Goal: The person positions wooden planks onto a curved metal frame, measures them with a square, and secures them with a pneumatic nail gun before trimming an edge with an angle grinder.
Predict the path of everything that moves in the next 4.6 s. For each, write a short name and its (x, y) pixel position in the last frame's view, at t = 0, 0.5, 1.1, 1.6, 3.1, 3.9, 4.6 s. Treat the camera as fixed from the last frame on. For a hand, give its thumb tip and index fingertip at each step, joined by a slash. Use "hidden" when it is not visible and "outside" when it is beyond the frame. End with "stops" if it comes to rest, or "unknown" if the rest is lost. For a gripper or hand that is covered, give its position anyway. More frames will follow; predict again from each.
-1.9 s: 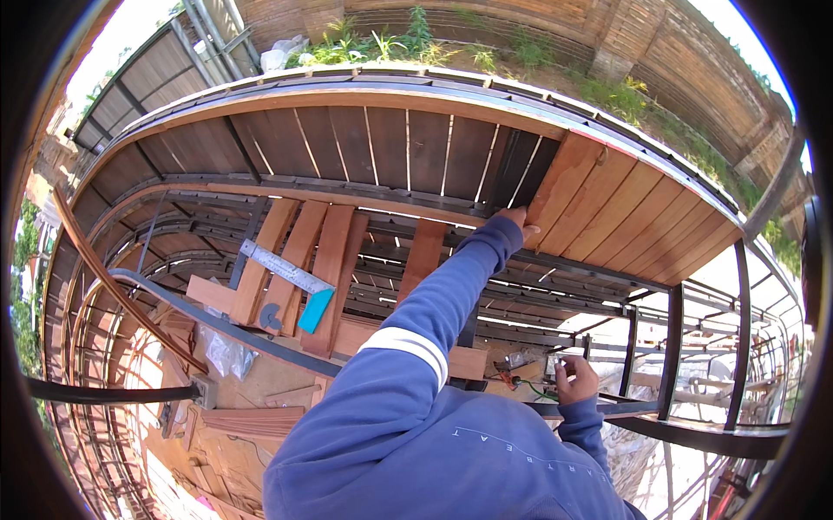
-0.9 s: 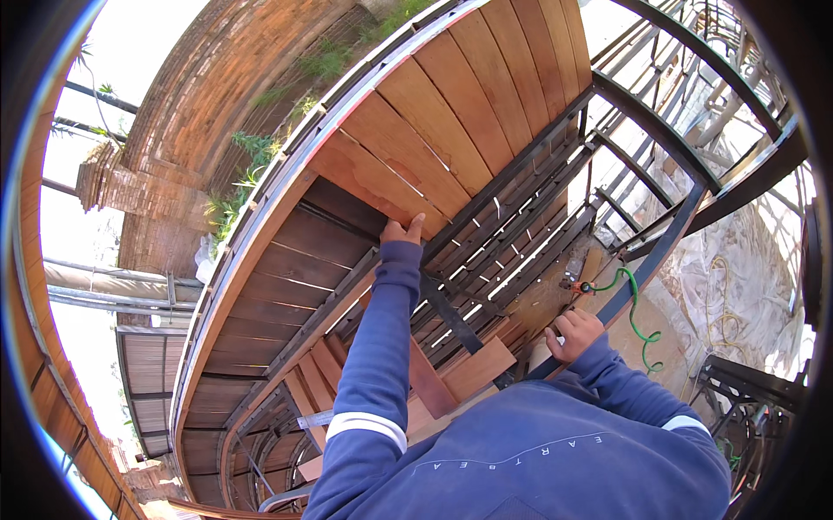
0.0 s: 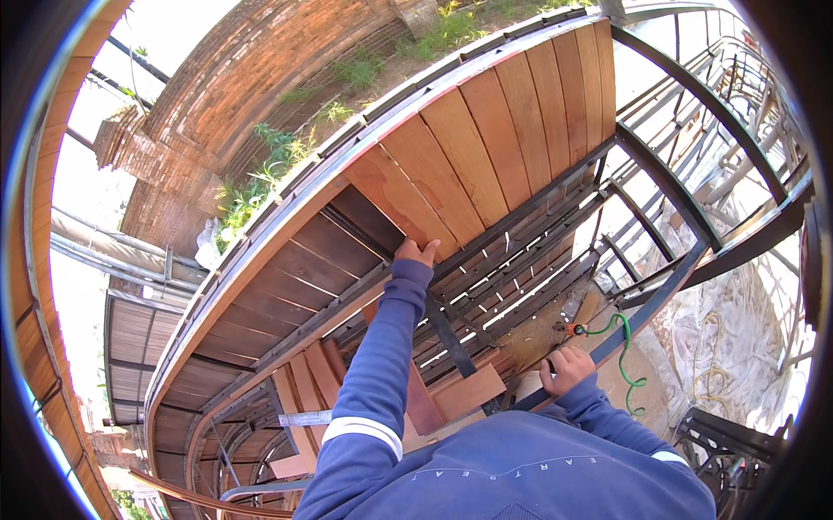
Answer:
orange-brown wooden plank: (397, 203) (422, 194) (437, 182) (439, 180) (401, 199) (399, 205) (414, 195)
left hand: (436, 242)/(421, 241) (446, 236)/(430, 236) (450, 232)/(436, 228) (451, 233)/(438, 231) (439, 240)/(423, 243) (437, 243)/(418, 246) (443, 239)/(424, 239)
right hand: (548, 362)/(555, 365) (547, 361)/(558, 361) (551, 357)/(557, 354) (553, 358)/(559, 356) (546, 363)/(555, 364) (645, 276)/(647, 272) (646, 270)/(650, 272)

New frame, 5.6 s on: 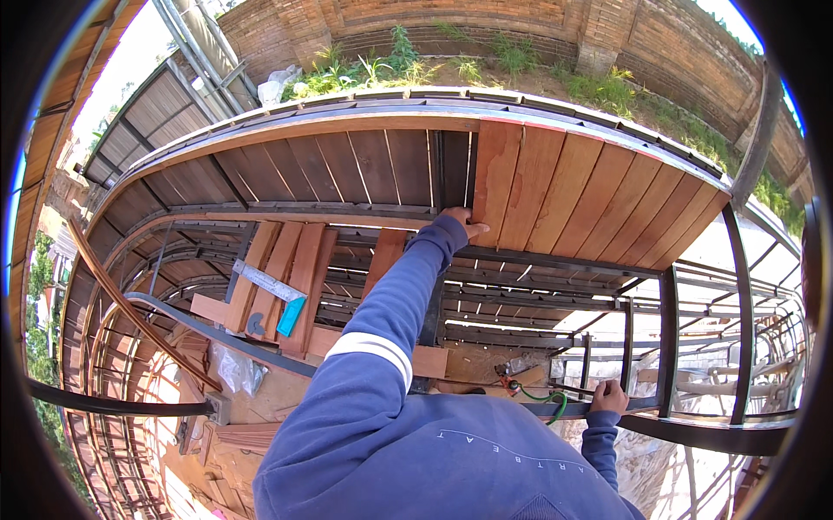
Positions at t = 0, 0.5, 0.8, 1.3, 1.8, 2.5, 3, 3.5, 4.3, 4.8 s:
orange pneumatic nail gun: (508, 382) (508, 382) (508, 382) (508, 382) (508, 382) (508, 382) (508, 382) (489, 393) (519, 373) (599, 311)
orange-brown wooden plank: (493, 182) (489, 184) (494, 183) (495, 184) (498, 183) (483, 176) (437, 171) (446, 170) (431, 191) (488, 187)
left hand: (488, 229)/(470, 222) (487, 230)/(469, 223) (486, 230)/(471, 222) (489, 231)/(471, 224) (488, 230)/(470, 222) (481, 230)/(470, 220) (463, 232)/(458, 225) (444, 220)/(443, 209) (458, 237)/(456, 235) (484, 231)/(470, 223)
right hand: (604, 383)/(605, 387) (603, 383)/(603, 389) (603, 384)/(604, 389) (603, 383)/(605, 389) (604, 383)/(605, 389) (590, 370)/(594, 371) (529, 350)/(531, 352) (500, 383)/(493, 383) (525, 367)/(521, 370) (602, 318)/(597, 320)

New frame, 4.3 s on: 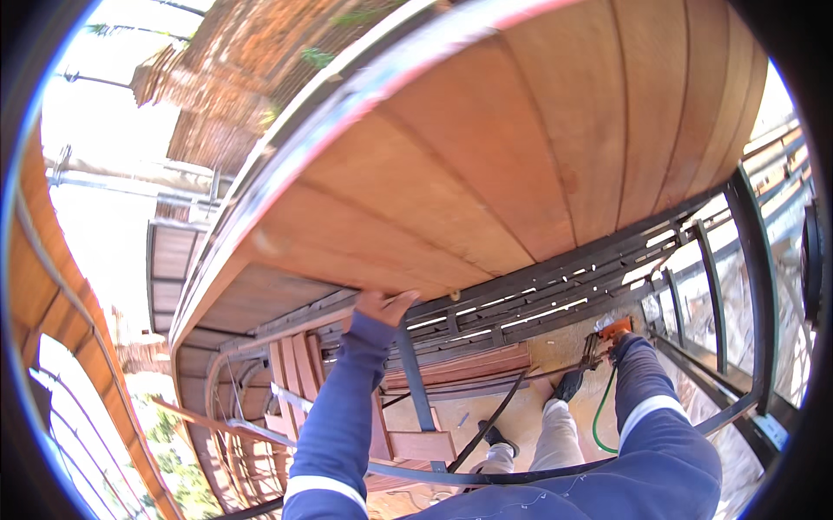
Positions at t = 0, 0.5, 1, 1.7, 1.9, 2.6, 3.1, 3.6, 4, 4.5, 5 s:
orange pneumatic nail gun: (609, 334) (663, 254) (677, 472) (323, 359) (325, 334) (321, 339) (334, 330) (316, 339) (329, 327) (334, 326) (325, 329)
orange-brown wooden plank: (349, 264) (414, 207) (425, 198) (432, 197) (434, 200) (431, 197) (435, 195) (421, 186) (410, 180) (411, 174) (406, 173)
left hand: (412, 293)/(412, 289) (439, 267)/(426, 258) (446, 265)/(434, 253) (448, 262)/(439, 252) (449, 263)/(439, 252) (449, 261)/(438, 252) (451, 259)/(439, 249) (453, 252)/(442, 246) stops
right hand: (613, 327)/(610, 330) (671, 260)/(666, 264) (637, 467)/(662, 445) (370, 358)/(344, 318) (380, 341)/(357, 302) (368, 345)/(354, 311) (378, 338)/(364, 296) (345, 349)/(338, 301) (356, 344)/(350, 300) (360, 344)/(360, 299) (354, 347)/(349, 305)

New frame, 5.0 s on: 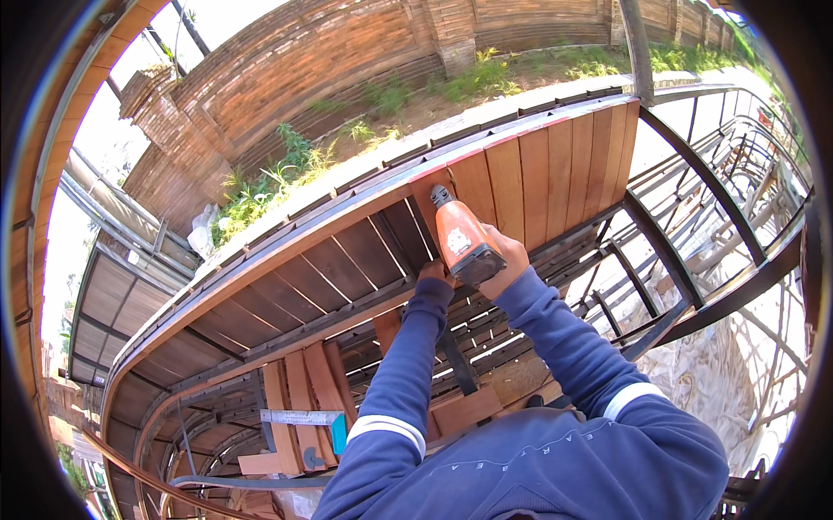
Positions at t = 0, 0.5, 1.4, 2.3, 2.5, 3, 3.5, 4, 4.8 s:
orange pneumatic nail gun: (462, 238) (470, 236) (478, 230) (477, 234) (480, 231) (550, 217) (612, 273) (600, 281) (617, 284)
orange-brown wooden plank: (426, 214) (440, 221) (454, 223) (453, 224) (453, 223) (454, 220) (446, 225) (439, 231) (435, 226)
left hand: (456, 269)/(448, 267) (462, 268)/(453, 263) (462, 267)/(453, 265) (461, 269)/(450, 267) (462, 268)/(451, 266) (461, 269)/(448, 264) (430, 236)/(433, 213) (445, 211)/(442, 203) (453, 289)/(445, 282)
right hand: (462, 266)/(471, 229) (468, 262)/(476, 223) (470, 261)/(474, 226) (469, 260)/(474, 224) (472, 259)/(476, 223) (535, 244)/(532, 238) (592, 293)/(593, 288) (589, 301)/(590, 287) (603, 305)/(601, 297)

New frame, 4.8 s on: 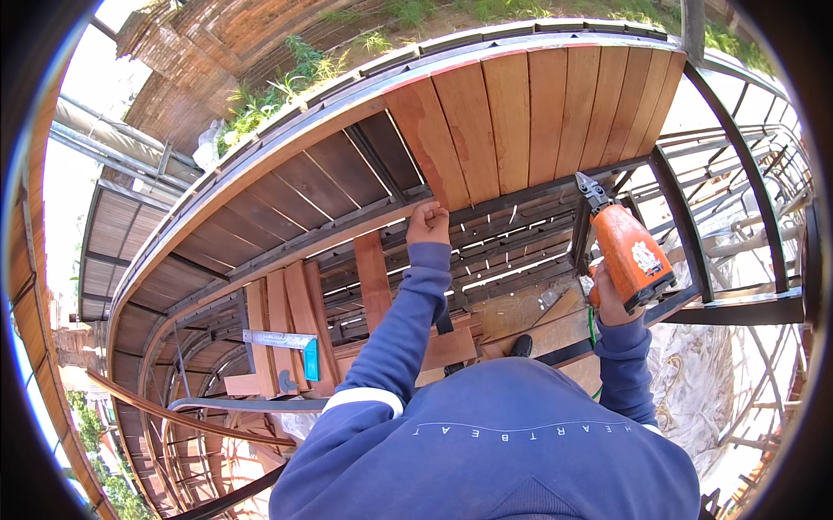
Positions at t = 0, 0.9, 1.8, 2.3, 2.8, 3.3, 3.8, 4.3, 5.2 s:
orange pneumatic nail gun: (626, 250) (458, 242) (456, 245) (591, 318) (623, 306) (592, 303) (597, 321) (570, 439) (570, 439)
small round spacer disc: hidden hidden hidden hidden hidden (516, 316) (480, 384) (416, 425) (370, 360)
left hand: (443, 214)/(435, 205) (438, 168)/(419, 173) (438, 166)/(420, 171) (477, 206)/(461, 215) (480, 199)/(470, 208) (521, 320)/(510, 333) (480, 388)/(479, 397) (416, 428)/(420, 433) (369, 362)/(373, 357)
right hand: (605, 269)/(604, 259) (501, 255)/(493, 228) (493, 256)/(490, 232) (600, 294)/(602, 266) (609, 287)/(609, 273) (596, 282)/(598, 273) (597, 283)/(602, 278) (608, 287)/(610, 282) (535, 462)/(539, 457)

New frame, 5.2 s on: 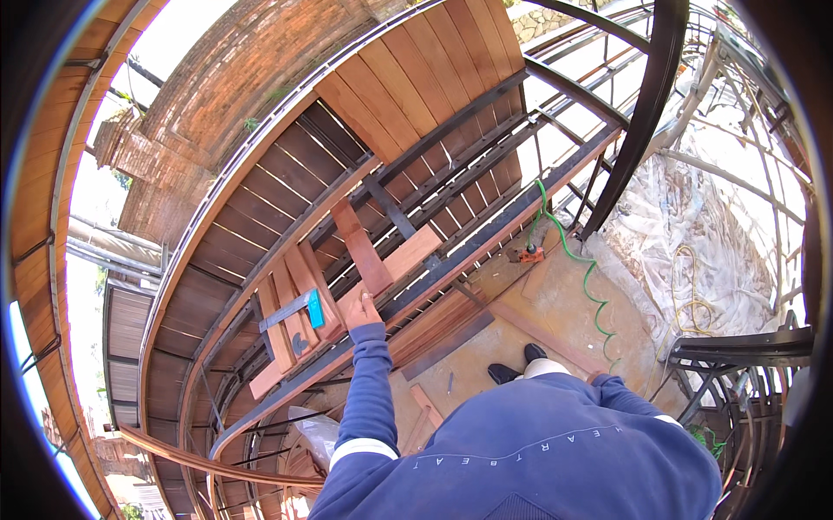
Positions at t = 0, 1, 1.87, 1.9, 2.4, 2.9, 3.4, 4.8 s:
reddish-brown wooden plank: (361, 246) (361, 246) (361, 246) (361, 246) (361, 246) (361, 246) (361, 246) (374, 230)
small round spacer disc: (364, 296) (358, 313) (344, 314) (344, 314) (336, 315) (368, 317) hidden hidden
left hand: (363, 295)/(367, 296) (359, 311)/(356, 308) (317, 327)/(306, 322) (317, 323)/(305, 317) (342, 316)/(333, 311) (368, 325)/(364, 316) (461, 345)/(470, 334) (388, 265)/(358, 244)
right hand: (586, 390)/(588, 385) (539, 328)/(539, 328) (503, 304)/(505, 299) (504, 301)/(506, 296) (521, 312)/(524, 314) (536, 320)/(536, 320) (468, 343)/(465, 339) (374, 224)/(371, 225)

